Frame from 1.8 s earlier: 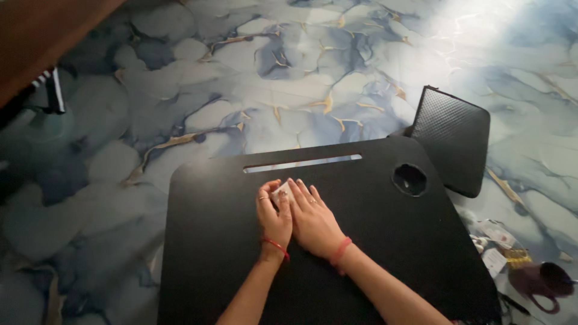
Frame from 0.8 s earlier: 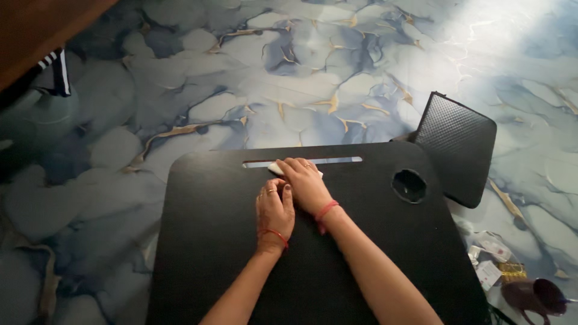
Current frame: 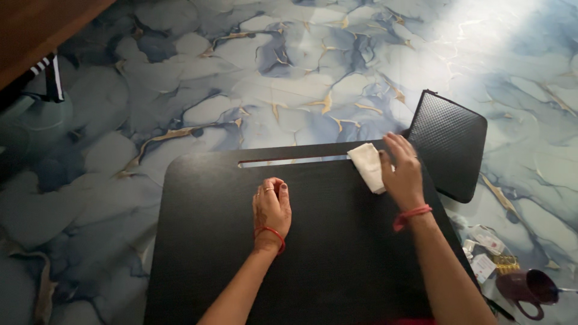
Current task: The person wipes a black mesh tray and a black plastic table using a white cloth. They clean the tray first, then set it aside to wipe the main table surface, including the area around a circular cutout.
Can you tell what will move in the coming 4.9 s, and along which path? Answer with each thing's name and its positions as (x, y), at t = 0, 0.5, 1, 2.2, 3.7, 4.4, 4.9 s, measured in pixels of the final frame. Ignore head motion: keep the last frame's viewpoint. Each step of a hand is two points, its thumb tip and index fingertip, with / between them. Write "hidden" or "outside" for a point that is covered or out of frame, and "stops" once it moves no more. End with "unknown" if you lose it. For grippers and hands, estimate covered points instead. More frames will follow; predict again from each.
white cloth: (368, 166) (303, 177) (371, 139) (389, 193) (408, 200) (409, 185) (403, 184)
left hand: (285, 185)/(283, 187) (286, 186)/(282, 185) (289, 186)/(283, 184) (290, 184)/(285, 182) (360, 199)/(356, 191) stops
right hand: (382, 154)/(385, 140) (315, 199)/(307, 181) (374, 152)/(374, 133) (398, 213)/(392, 189) (406, 193)/(404, 190) (408, 175)/(406, 177) (403, 183)/(398, 179)

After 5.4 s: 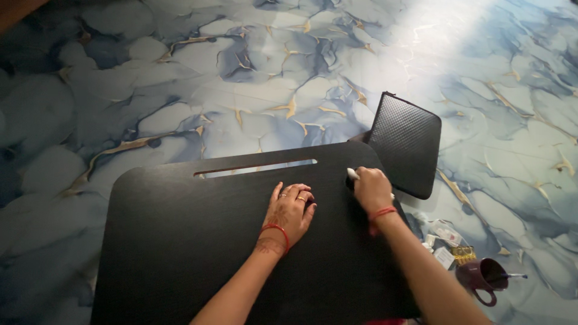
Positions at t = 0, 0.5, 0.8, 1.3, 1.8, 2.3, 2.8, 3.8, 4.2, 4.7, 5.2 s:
white cloth: (356, 176) (366, 208) (339, 216) (312, 158) (322, 154) (372, 159) (393, 202) (377, 171) (405, 190) (282, 186) (219, 183)
left hand: (315, 205)/(311, 198) (313, 203)/(311, 199) (305, 199)/(308, 196) (298, 191)/(289, 177) (300, 191)/(290, 178) (299, 189)/(292, 176) (295, 190)/(288, 178) (297, 192)/(289, 180) (294, 193)/(288, 180) (201, 227)/(193, 212) (128, 246)/(118, 233)
right hand: (358, 175)/(360, 176) (370, 184)/(358, 182) (353, 208)/(354, 187) (312, 177)/(306, 157) (320, 176)/(317, 157) (371, 176)/(369, 154) (400, 222)/(396, 202) (379, 178)/(381, 166) (405, 200)/(410, 185) (292, 212)/(287, 185) (224, 204)/(221, 179)

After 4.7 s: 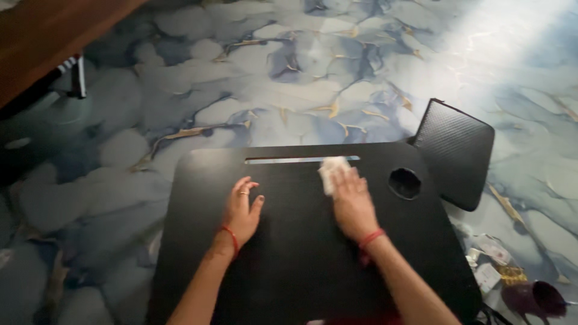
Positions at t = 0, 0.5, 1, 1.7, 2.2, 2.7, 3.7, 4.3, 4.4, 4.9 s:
white cloth: (332, 172) (277, 163) (311, 169) (324, 168) (335, 166) (285, 164) (277, 167) (250, 181) (238, 185) (243, 170)
left hand: (260, 197)/(254, 184) (203, 203)/(196, 192) (203, 206)/(199, 197) (203, 207)/(199, 197) (216, 208)/(203, 193) (215, 205)/(206, 195) (205, 203)/(197, 193) (198, 200)/(189, 190) (197, 199)/(188, 190) (192, 193)/(187, 189)
right hand: (340, 197)/(336, 172) (278, 183)/(278, 160) (324, 175)/(314, 165) (335, 176)/(326, 162) (344, 181)/(337, 164) (288, 170)/(285, 160) (256, 170)/(249, 158) (253, 183)/(248, 164) (244, 198)/(238, 175) (246, 180)/(240, 156)

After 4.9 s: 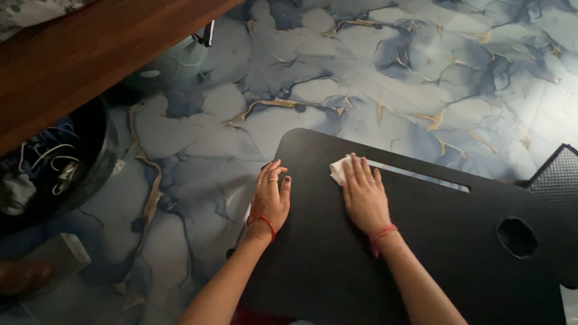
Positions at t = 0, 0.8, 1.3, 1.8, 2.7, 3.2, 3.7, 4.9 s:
white cloth: (343, 170) (284, 202) (291, 142) (248, 231) (222, 283) (249, 266) (302, 179) (539, 260)
black lap table with cup holder: (393, 251) (393, 251) (393, 251) (393, 251) (393, 251) (393, 251) (387, 241) (397, 215)
left hand: (288, 178)/(283, 171) (273, 176)/(270, 164) (272, 177)/(268, 167) (230, 181)/(237, 177) (205, 202)/(225, 200) (228, 197)/(244, 200) (262, 196)/(262, 199) (265, 181)/(267, 183)
right hand: (343, 180)/(344, 155) (289, 222)/(275, 204) (295, 157)/(292, 135) (264, 249)/(244, 228) (237, 303)/(209, 285) (275, 279)/(250, 275) (309, 195)/(300, 174) (533, 269)/(544, 254)

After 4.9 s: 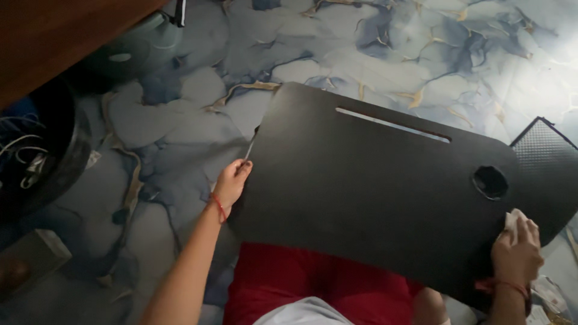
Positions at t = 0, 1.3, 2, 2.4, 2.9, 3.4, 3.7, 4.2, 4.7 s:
white cloth: (515, 223) (479, 200) (475, 206) (414, 208) (463, 199) (493, 206) (438, 194) (429, 190) (395, 178)
black lap table with cup holder: (379, 188) (368, 178) stops
left hand: (250, 164)/(253, 167) (301, 185)/(290, 163) (297, 183)/(288, 160) (296, 179)/(287, 159) (299, 178)/(289, 159) stops
right hand: (509, 232)/(519, 218) (475, 207)/(484, 192) (465, 220)/(480, 198) (417, 228)/(426, 205) (455, 211)/(469, 192) (484, 218)/(507, 201) (429, 211)/(446, 191) (422, 206)/(436, 184) (394, 194)/(407, 173)

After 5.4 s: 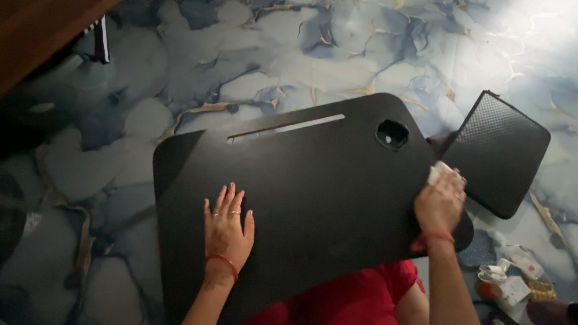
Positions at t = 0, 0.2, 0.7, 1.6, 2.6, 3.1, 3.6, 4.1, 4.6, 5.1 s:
white cloth: (440, 173) (420, 145) (399, 148) (393, 144) (324, 137) (231, 155) (328, 138) (349, 164) (304, 168) (365, 127)
left hand: (249, 211)/(239, 192) (252, 213)/(242, 195) (251, 214)/(242, 196) (251, 214)/(243, 196) (233, 194)/(220, 175) stops
right hand: (432, 184)/(451, 169) (407, 153)/(428, 140) (405, 153)/(399, 147) (404, 147)/(397, 138) (330, 146)/(320, 137) (242, 167)/(229, 150) (341, 152)/(328, 134) (363, 159)/(358, 147) (300, 188)/(303, 166) (355, 137)/(364, 119)

